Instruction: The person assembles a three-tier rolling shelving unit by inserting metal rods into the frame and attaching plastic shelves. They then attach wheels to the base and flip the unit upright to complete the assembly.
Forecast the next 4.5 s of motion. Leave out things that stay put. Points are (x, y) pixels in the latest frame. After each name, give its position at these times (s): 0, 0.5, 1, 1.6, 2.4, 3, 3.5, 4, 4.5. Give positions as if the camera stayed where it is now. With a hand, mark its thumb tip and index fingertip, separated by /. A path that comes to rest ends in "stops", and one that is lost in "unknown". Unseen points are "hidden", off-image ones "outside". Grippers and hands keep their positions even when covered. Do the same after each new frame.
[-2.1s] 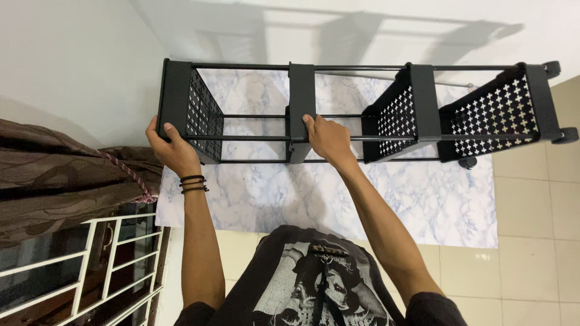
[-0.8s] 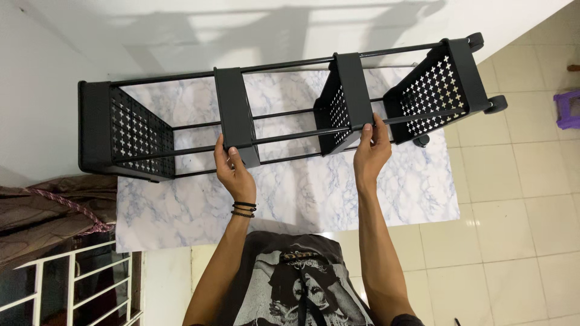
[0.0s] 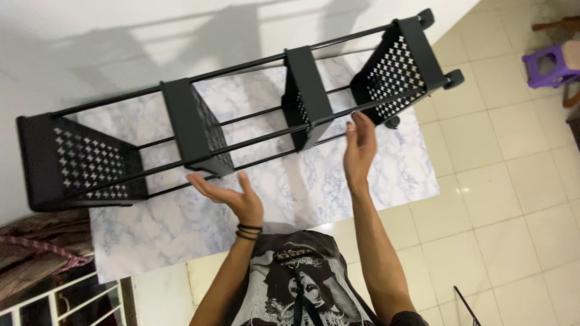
black tiered rolling shelf cart: (251, 116) (244, 111) (243, 107) (239, 104) (250, 110) (240, 107) (241, 100) (242, 107) (238, 103)
left hand: (241, 171)/(195, 175) (321, 139)/(296, 123) (322, 135)/(296, 120) (311, 135)/(293, 119) (223, 174)/(194, 171) (200, 160)/(201, 161) (150, 188)/(139, 186) (115, 183)/(78, 194) (96, 176)/(67, 180)
right hand: (352, 125)/(357, 114) (425, 86)/(422, 83) (419, 84)/(413, 82) (414, 85)/(415, 78) (305, 141)/(328, 115) (291, 127)/(305, 116) (283, 135)/(317, 115) (294, 122)/(306, 114) (291, 122)/(300, 114)

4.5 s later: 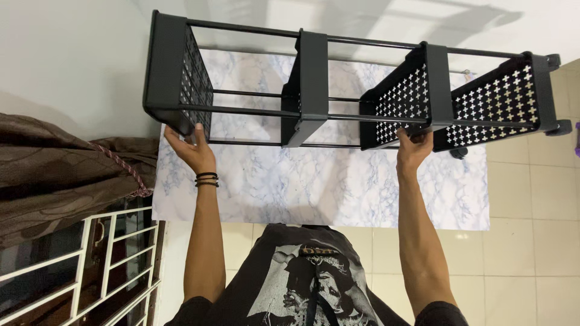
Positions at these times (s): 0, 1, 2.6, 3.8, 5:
black tiered rolling shelf cart: (352, 95) (362, 83) (389, 53) (400, 42) (389, 30)
left hand: (199, 126)/(172, 122) (170, 46)/(119, 28) unknown
right hand: (399, 129)/(413, 124) (411, 121)/(421, 119) (434, 118)/(437, 113) (432, 102)/(435, 103) (399, 97)/(389, 99)

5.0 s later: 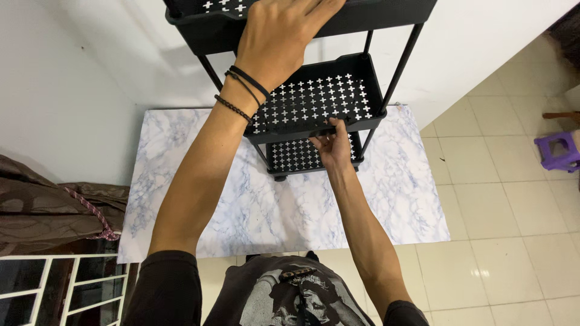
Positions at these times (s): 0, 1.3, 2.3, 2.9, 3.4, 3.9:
black tiered rolling shelf cart: (310, 68) (315, 67) (298, 62) (273, 54) (266, 56) (271, 46)
left hand: (293, 16)/outside (321, 23)/outside outside outside outside outside
right hand: (333, 119)/(326, 123) (326, 122)/(318, 126) (321, 124)/(309, 132) (339, 97)/(336, 102) (325, 28)/(331, 19) (284, 17)/(286, 17)

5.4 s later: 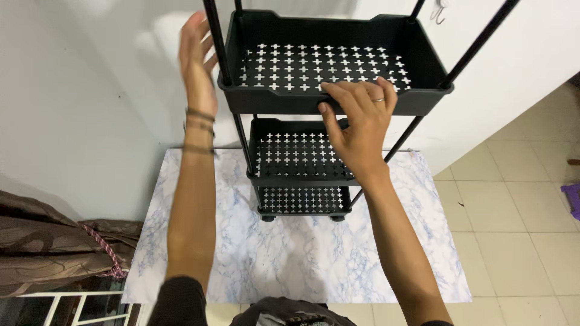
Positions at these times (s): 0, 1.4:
black tiered rolling shelf cart: (313, 118) (339, 150)
left hand: (195, 35)/(204, 16) (319, 240)/(317, 218)
right hand: (323, 102)/(325, 87) (367, 229)/(372, 206)

